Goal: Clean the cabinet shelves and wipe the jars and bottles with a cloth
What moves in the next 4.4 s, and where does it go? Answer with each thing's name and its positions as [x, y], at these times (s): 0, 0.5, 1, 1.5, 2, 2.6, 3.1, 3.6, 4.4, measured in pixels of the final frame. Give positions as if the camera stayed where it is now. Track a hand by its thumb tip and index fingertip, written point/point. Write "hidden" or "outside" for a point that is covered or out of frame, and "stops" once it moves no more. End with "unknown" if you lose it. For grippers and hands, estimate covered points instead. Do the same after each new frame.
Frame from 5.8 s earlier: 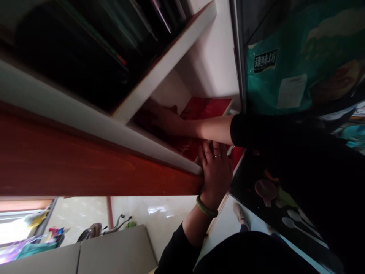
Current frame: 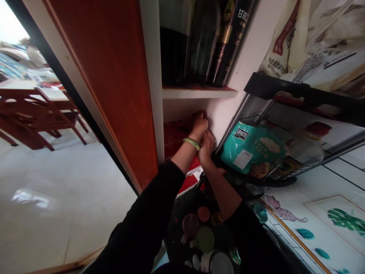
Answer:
pink cleaning cloth: [199, 116] [201, 122] [197, 115] [206, 125] [209, 131] [221, 110] [221, 111] [202, 136] [199, 138]
left hand: [206, 121]/[207, 113] [206, 122]/[209, 115] [205, 118]/[206, 110] [208, 128]/[215, 121] [215, 135]/[220, 133] [224, 115]/[237, 103] [224, 118]/[233, 103] [191, 166]/[195, 151] [189, 176]/[194, 163]
right hand: [201, 136]/[197, 128] [201, 135]/[199, 126] [203, 135]/[201, 124] [212, 136]/[212, 124] [212, 154]/[213, 142] [220, 168]/[218, 151] [223, 163]/[221, 147] [199, 139]/[198, 131] [187, 139]/[187, 134]

